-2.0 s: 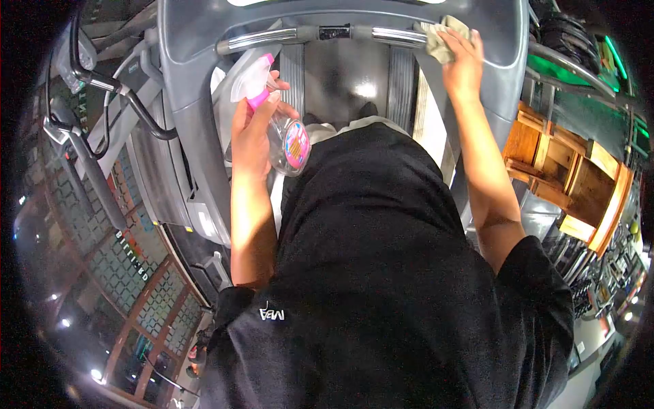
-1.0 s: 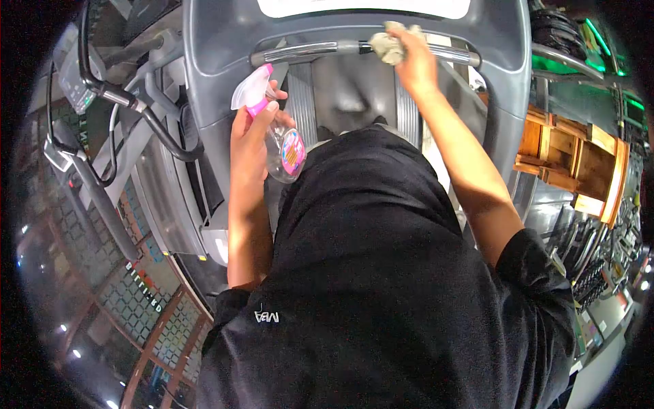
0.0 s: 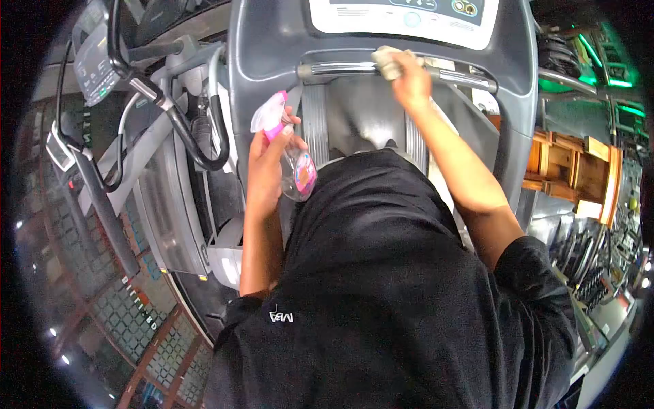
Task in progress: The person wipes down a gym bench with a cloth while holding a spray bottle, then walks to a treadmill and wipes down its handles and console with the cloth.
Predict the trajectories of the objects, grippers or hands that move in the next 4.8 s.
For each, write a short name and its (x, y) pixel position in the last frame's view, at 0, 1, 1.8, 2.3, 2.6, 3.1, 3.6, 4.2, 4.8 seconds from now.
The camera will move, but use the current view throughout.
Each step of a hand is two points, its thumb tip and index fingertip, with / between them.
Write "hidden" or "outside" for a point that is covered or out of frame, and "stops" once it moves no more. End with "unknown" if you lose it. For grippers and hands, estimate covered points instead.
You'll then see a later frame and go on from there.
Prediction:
clear spray bottle with pink nozzle: (289, 151) (287, 133) (288, 149) (290, 161) (304, 160) (370, 135) (401, 135) (427, 126) (412, 122)
beige cleaning cloth: (389, 62) (479, 96) (340, 87) (392, 82) (327, 84) (468, 97) (431, 91) (508, 77) (445, 80)
left hand: (287, 128)/(290, 111) (287, 111)/(292, 94) (286, 124)/(290, 108) (286, 140)/(290, 124) (301, 135)/(303, 119) (371, 109)/(370, 96) (403, 108)/(397, 95) (432, 98)/(426, 86) (417, 98)/(415, 86)
right hand: (394, 67)/(390, 56) (471, 96)/(484, 90) (349, 82)/(346, 75) (385, 80)/(384, 74) (332, 79)/(331, 70) (478, 96)/(473, 89) (442, 80)/(426, 78) (505, 89)/(509, 75) (449, 94)/(443, 82)

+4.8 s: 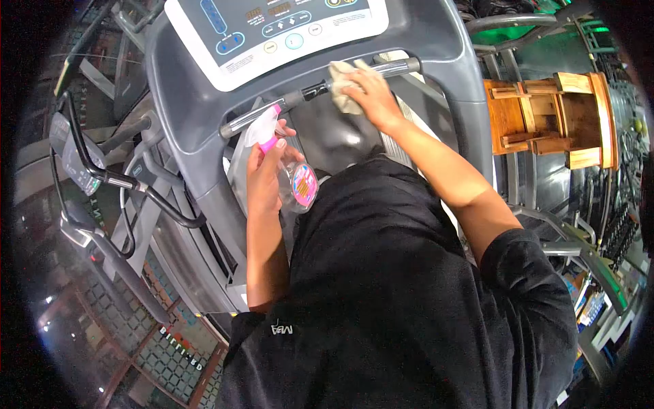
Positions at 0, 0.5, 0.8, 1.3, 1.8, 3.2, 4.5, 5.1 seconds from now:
clear spray bottle with pink nozzle: (287, 163) (247, 193) (239, 195) (247, 185) (294, 154) (345, 34) (347, 27) (347, 34)
beige cleaning cloth: (346, 86) (373, 62) (369, 66) (376, 69) (458, 30) (402, 35) (412, 32) (416, 31)
left hand: (279, 141)/(284, 124) (238, 175)/(240, 156) (232, 177)/(234, 157) (244, 167)/(251, 148) (297, 130)/(299, 112) (360, 28)/(369, 24) (362, 22)/(375, 21) (363, 28)/(376, 24)
right hand: (357, 98)/(345, 89) (366, 66)/(369, 57) (355, 69)/(353, 57) (389, 87)/(376, 67) (463, 47)/(456, 25) (399, 38)/(394, 37) (404, 43)/(398, 32) (397, 31)/(392, 25)

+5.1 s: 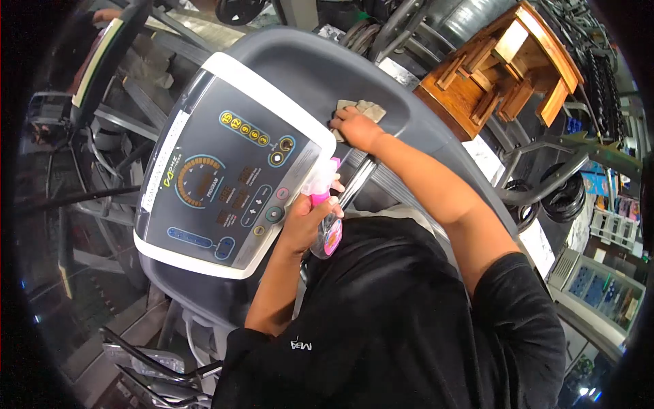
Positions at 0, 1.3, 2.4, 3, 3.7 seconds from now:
clear spray bottle with pink nozzle: (324, 213) (366, 205) (403, 201) (410, 194) (447, 229)
beige cleaning cloth: (357, 117) (416, 128) (483, 182) (471, 169) (504, 206)
left hand: (333, 200)/(336, 177) (376, 188)/(372, 164) (411, 185)/(407, 162) (422, 180)/(420, 160) (455, 215)/(450, 192)
right hand: (342, 131)/(333, 126) (400, 144)/(388, 135) (479, 191)/(489, 180) (467, 183)/(465, 168) (497, 205)/(507, 200)

